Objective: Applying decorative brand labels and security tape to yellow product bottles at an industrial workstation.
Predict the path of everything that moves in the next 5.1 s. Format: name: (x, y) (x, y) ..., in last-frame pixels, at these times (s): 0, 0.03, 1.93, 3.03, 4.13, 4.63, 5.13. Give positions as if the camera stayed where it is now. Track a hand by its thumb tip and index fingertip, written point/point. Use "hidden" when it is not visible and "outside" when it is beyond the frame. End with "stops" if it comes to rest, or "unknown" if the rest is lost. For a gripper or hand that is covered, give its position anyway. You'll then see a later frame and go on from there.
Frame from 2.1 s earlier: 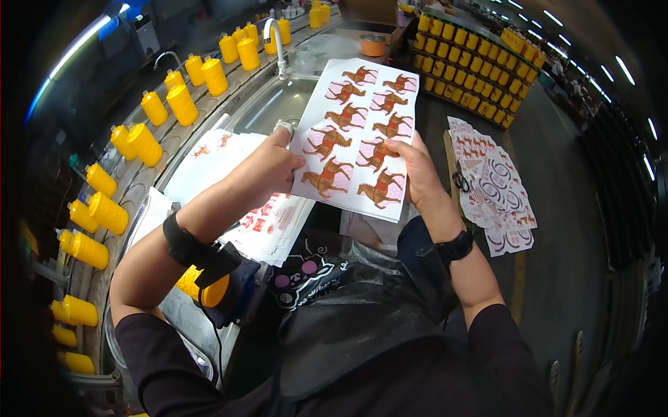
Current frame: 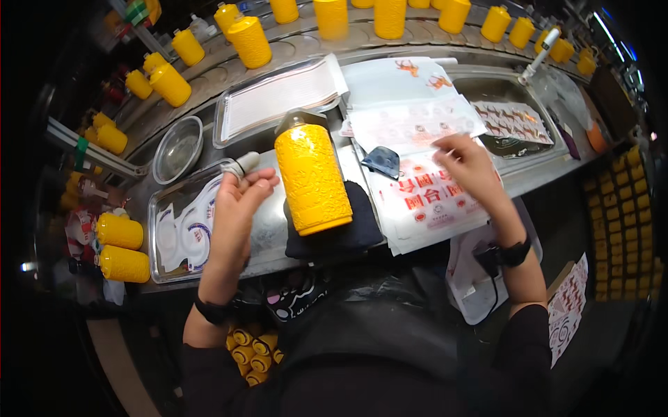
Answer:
dark blue squeegee: (381, 162) (381, 162) (467, 106) (439, 99) (338, 150) (348, 171) (357, 190)
single horse decal: (439, 81) (439, 81) (440, 85) (408, 92) (272, 151) (280, 143) (277, 137)
left hand: (264, 179)/(258, 159) (266, 183)/(260, 161) (319, 255)/(286, 179) (324, 247)/(286, 167) (312, 160)/(289, 141) (298, 165)/(283, 142) (298, 165)/(285, 144)
right hand: (439, 157)/(439, 143) (427, 162)/(427, 145) (454, 92)/(462, 93) (418, 83)/(425, 84) (301, 134)/(303, 126) (334, 169)/(345, 151) (333, 165)/(344, 150)

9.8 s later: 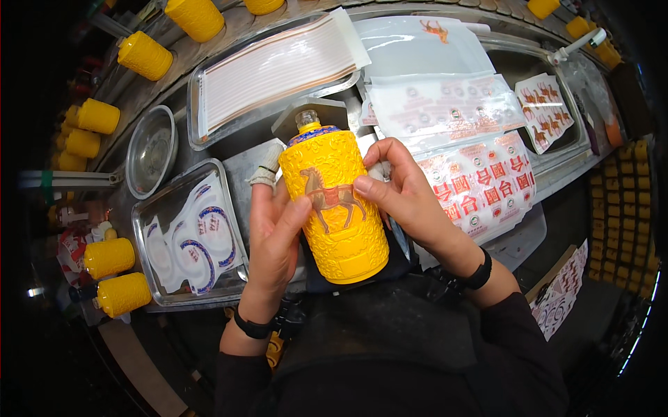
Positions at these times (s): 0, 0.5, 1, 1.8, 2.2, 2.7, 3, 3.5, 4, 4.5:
dark blue squeegee: (398, 235) (401, 235) (402, 231) (403, 233) hidden hidden hidden (429, 145) (330, 112) (349, 157)
single horse decal: (331, 197) (333, 197) (334, 197) (338, 195) (341, 195) (341, 196) (339, 194) (341, 191) stops
left hand: (308, 197)/(286, 150) (310, 196)/(290, 153) (308, 194)/(293, 157) (301, 189)/(289, 150) (314, 195)/(293, 152) (316, 196)/(294, 153) (316, 196)/(294, 153) (314, 205)/(295, 156) (319, 205)/(298, 155) (321, 208)/(297, 154)
right hand: (357, 182)/(365, 162) (361, 181)/(367, 163) (363, 179)/(368, 164) (362, 181)/(371, 159) (359, 185)/(373, 160) (359, 186)/(374, 161) (358, 185)/(374, 160) (443, 116)/(426, 121) (321, 134)/(306, 108) (355, 181)/(341, 162)

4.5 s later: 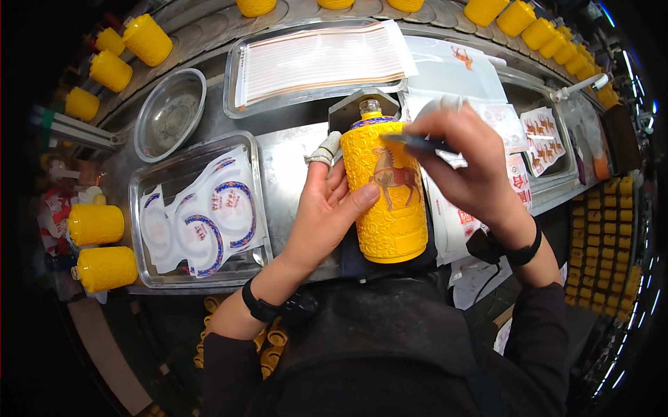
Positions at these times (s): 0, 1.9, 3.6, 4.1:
dark blue squeegee: (417, 143) (434, 214) (443, 177) (430, 216)
single horse decal: (394, 178) (383, 173) (376, 178) hidden
left hand: (375, 188)/(345, 139) (362, 170)/(349, 143) (369, 182)/(340, 147) unknown
right hand: (415, 166)/(414, 144) (410, 169)/(416, 166) (431, 165)/(432, 153) (436, 229)/(438, 225)

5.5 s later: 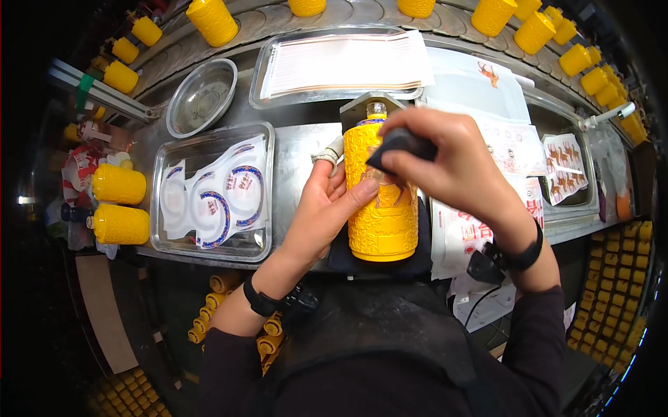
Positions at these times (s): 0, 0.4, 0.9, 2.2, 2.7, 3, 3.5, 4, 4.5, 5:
yellow embossed bottle: (381, 191) (391, 188) (398, 186) (395, 188) (393, 188) (394, 189) (394, 190) (396, 186) stops
dark blue squeegee: (400, 149) (401, 135) (432, 216) (408, 202) (406, 203) (410, 205) (409, 204) (420, 207) (418, 205) (445, 156)
single horse decal: (385, 181) (399, 174) (408, 168) (401, 156) (400, 155) (400, 155) (400, 155) (405, 163) (401, 162) (410, 167)
left hand: (375, 181)/(357, 142) (377, 181)/(359, 141) (369, 170)/(364, 145) (370, 181)/(363, 150) (368, 174)/(365, 155) (369, 171)/(366, 156) (371, 171)/(366, 149) (362, 160)/(370, 151) (368, 160)/(368, 152) (379, 169)/(367, 145)
right hand: (404, 138)/(401, 118) (399, 135)/(394, 116) (402, 167)/(424, 169) (383, 164)/(413, 152) (384, 164)/(413, 153) (384, 163)/(413, 152) (385, 166)/(412, 153) (389, 161)/(416, 155) (390, 161)/(417, 155) (446, 144)/(449, 122)

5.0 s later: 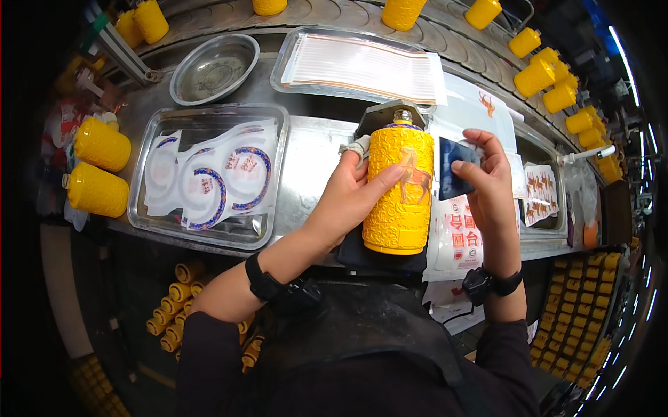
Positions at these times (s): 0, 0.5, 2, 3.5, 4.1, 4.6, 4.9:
dark blue squeegee: (456, 168) (437, 141) (443, 194) (462, 207) (466, 211) stops
single horse decal: (413, 175) (412, 176) (395, 173) (405, 170) stops
left hand: (401, 170)/(383, 147) (393, 181)/(376, 144) (391, 184)/(374, 151) (161, 170)/(142, 164) (142, 169)/(132, 158) (148, 170)/(133, 158) (141, 171)/(133, 159)
right hand: (459, 158)/(464, 140) (425, 141)/(424, 117) (439, 181)/(450, 175) (471, 198)/(478, 194) (474, 203)/(479, 199) (471, 206)/(476, 202) (469, 206)/(474, 200)

